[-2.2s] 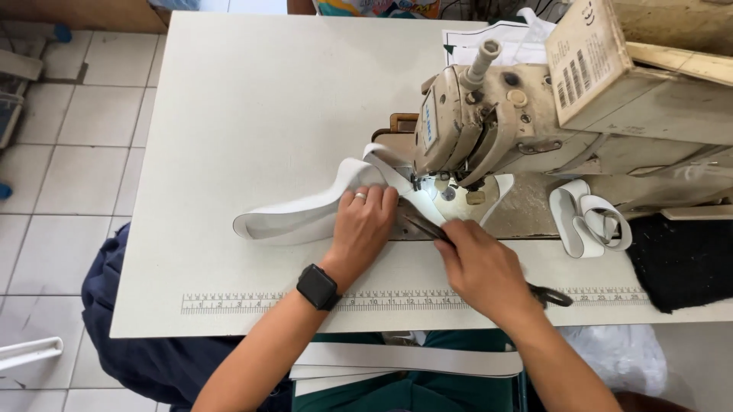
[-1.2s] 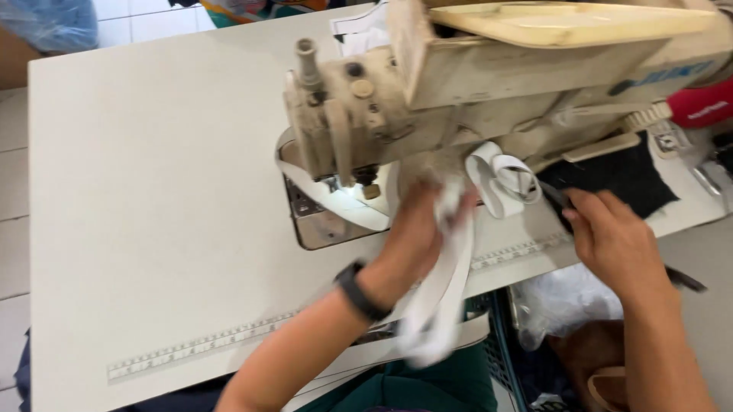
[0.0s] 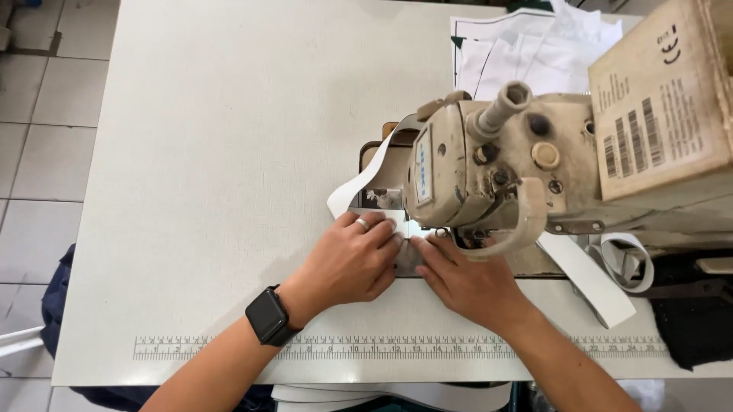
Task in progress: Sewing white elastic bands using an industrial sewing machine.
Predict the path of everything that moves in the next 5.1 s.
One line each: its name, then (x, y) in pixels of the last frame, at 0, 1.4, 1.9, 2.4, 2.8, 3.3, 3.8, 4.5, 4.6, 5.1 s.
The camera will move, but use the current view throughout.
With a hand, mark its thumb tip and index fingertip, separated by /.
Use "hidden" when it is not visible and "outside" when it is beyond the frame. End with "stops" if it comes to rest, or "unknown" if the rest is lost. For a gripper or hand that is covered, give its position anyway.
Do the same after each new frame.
white elastic band: (389, 222) (404, 229) (402, 220) (400, 215) (403, 221) (384, 210) (362, 182) (350, 176) stops
left hand: (391, 262)/(394, 243) (409, 281)/(399, 243) (408, 266)/(405, 228) (402, 250)/(400, 212) (404, 256)/(397, 236) (406, 263)/(404, 235) (394, 230)/(400, 203) (353, 397)/(347, 384) (346, 391)/(348, 388) outside
right hand: (419, 268)/(416, 241) (425, 276)/(426, 247) (425, 274)/(426, 236) (428, 280)/(426, 239) (410, 282)/(414, 247) (421, 268)/(422, 238) (425, 264)/(424, 229) outside outside outside

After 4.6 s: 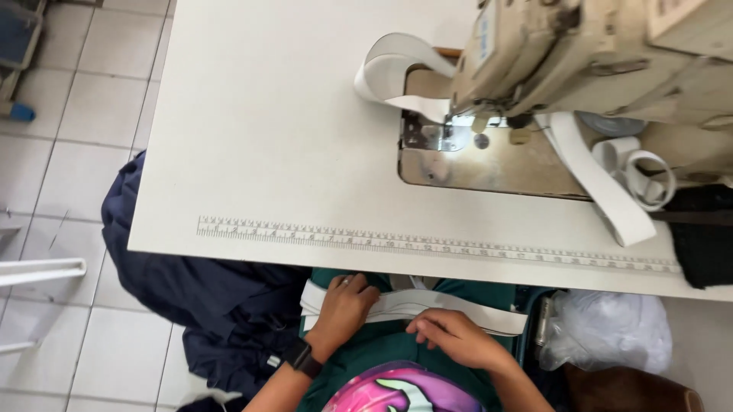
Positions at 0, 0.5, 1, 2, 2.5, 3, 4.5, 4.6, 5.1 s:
white elastic band: hidden hidden hidden (417, 310) (415, 313) (495, 344) (501, 296) (481, 282) (454, 216)
left hand: (371, 298)/(373, 296) (418, 320)/(431, 335) (378, 310)/(376, 304) (378, 320)/(380, 301) (383, 331)/(389, 321) (432, 366)/(447, 369) (418, 176)/(421, 161) (436, 166)/(434, 154) (432, 187)/(439, 176)
right hand: (419, 323)/(408, 333) (398, 382)/(405, 373) (409, 336)/(406, 350) unknown

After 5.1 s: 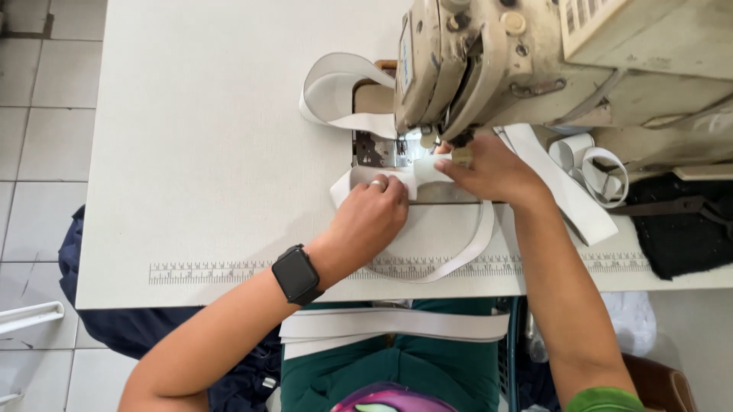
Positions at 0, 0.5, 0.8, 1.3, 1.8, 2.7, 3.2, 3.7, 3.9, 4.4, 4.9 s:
black scissors: (684, 206) (684, 206) (684, 206) (684, 206) (684, 206) hidden hidden (585, 254) (485, 203) (470, 193) (641, 227)
white elastic band: (346, 97) (346, 97) (346, 97) (346, 97) (346, 97) (331, 125) (307, 197) (308, 190) (311, 189) (311, 190) (275, 153)
white elastic band: (418, 235) (394, 217) (396, 217) (375, 208) (374, 204) (399, 163) (421, 176) stops
curled white elastic band: (592, 169) (592, 169) (592, 169) (592, 169) (592, 169) (617, 177) (611, 181) stops
left hand: (392, 208)/(398, 197) (410, 188)/(408, 176) (411, 184)/(407, 186) (403, 169)/(398, 168) (402, 175)/(396, 171) (398, 170)/(361, 193) (362, 167)/(360, 161) (366, 167)/(356, 169) (366, 172)/(360, 168) (362, 173)/(357, 171) (350, 140)/(366, 135)
right hand: (437, 159)/(442, 153) (416, 178)/(445, 139) (421, 185)/(433, 166) (414, 193)/(412, 171) (409, 180)/(408, 160) (655, 236)/(656, 198) (678, 208)/(670, 187) (509, 247)/(518, 239) (418, 187)/(433, 184) (404, 175)/(414, 182) (634, 232)/(596, 193)

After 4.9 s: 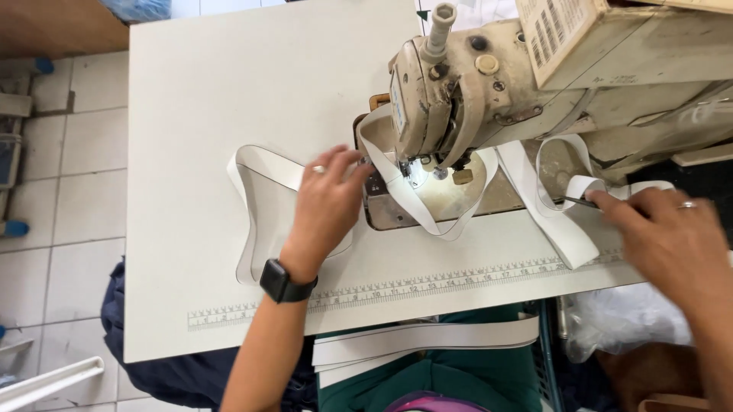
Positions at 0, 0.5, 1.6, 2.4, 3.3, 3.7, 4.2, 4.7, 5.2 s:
black scissors: (647, 220) (691, 196) stops
white elastic band: (421, 195) (434, 181) (380, 159) (409, 191) (404, 177) (389, 163) (392, 160) (385, 169) (374, 145)
left hand: (354, 175)/(368, 169) (410, 204)/(398, 200) (395, 202)/(393, 177) (431, 229)/(418, 204) (410, 208)/(397, 196) (407, 196)/(398, 179) (403, 202)/(393, 175) (399, 202)/(394, 195) (393, 200)/(387, 199)
right hand: (641, 225)/(596, 192) (594, 219)/(583, 212) (415, 184)/(419, 174) (433, 193)/(429, 181) (418, 220)/(412, 198) (416, 208)/(409, 186) (419, 202)/(411, 180) (419, 204)/(412, 185) (426, 198)/(417, 175)

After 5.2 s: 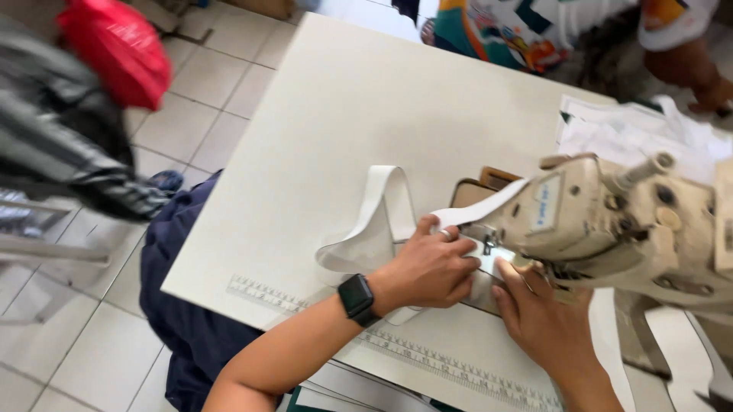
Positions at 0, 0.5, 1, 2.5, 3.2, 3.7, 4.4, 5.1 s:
white elastic band: (374, 225) (374, 225) (348, 244) (613, 315) (608, 304) stops
white elastic band: (479, 217) (467, 207) (465, 215) stops
left hand: (473, 277)/(463, 271) (470, 259)/(478, 245) (410, 325)/(405, 275) outside outside/(417, 407) outside (265, 356)/(277, 313) (443, 320)/(443, 307)
right hand: (500, 289)/(502, 263) (493, 288)/(499, 256) outside/(513, 379) (621, 367)/(634, 336) outside outside outside (567, 369)/(553, 343)

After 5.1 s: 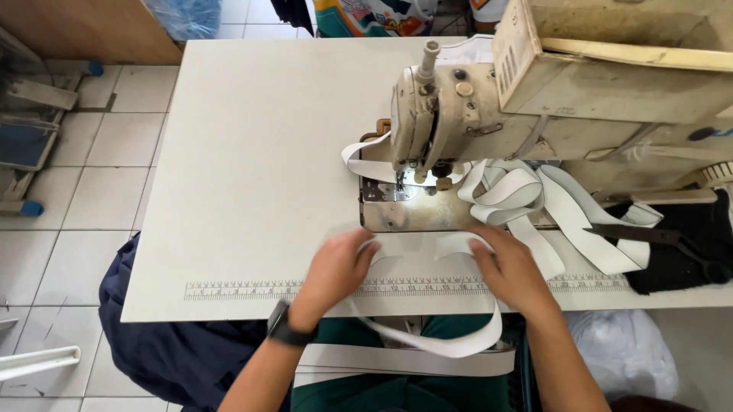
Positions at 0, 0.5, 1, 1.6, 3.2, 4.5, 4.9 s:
black scissors: (655, 237) (655, 237) (655, 237) (655, 237) hidden (702, 235) (463, 223)
white elastic band: (366, 161) (366, 161) (366, 161) (366, 161) (367, 157) (329, 158) (320, 163)
white elastic band: (433, 332) (408, 223) (387, 206) (380, 207) (406, 205) stops
left hand: (378, 247)/(377, 239) (394, 220)/(396, 216) (399, 209)/(398, 207) (400, 209)/(399, 209) (389, 191)/(372, 198) (374, 199)/(374, 189) (377, 199)/(374, 192)
right hand: (475, 241)/(464, 229) (429, 190)/(451, 186) (406, 192)/(428, 185) (428, 202)/(422, 186) (654, 255)/(652, 211) (688, 246)/(692, 216) (414, 208)/(419, 206)

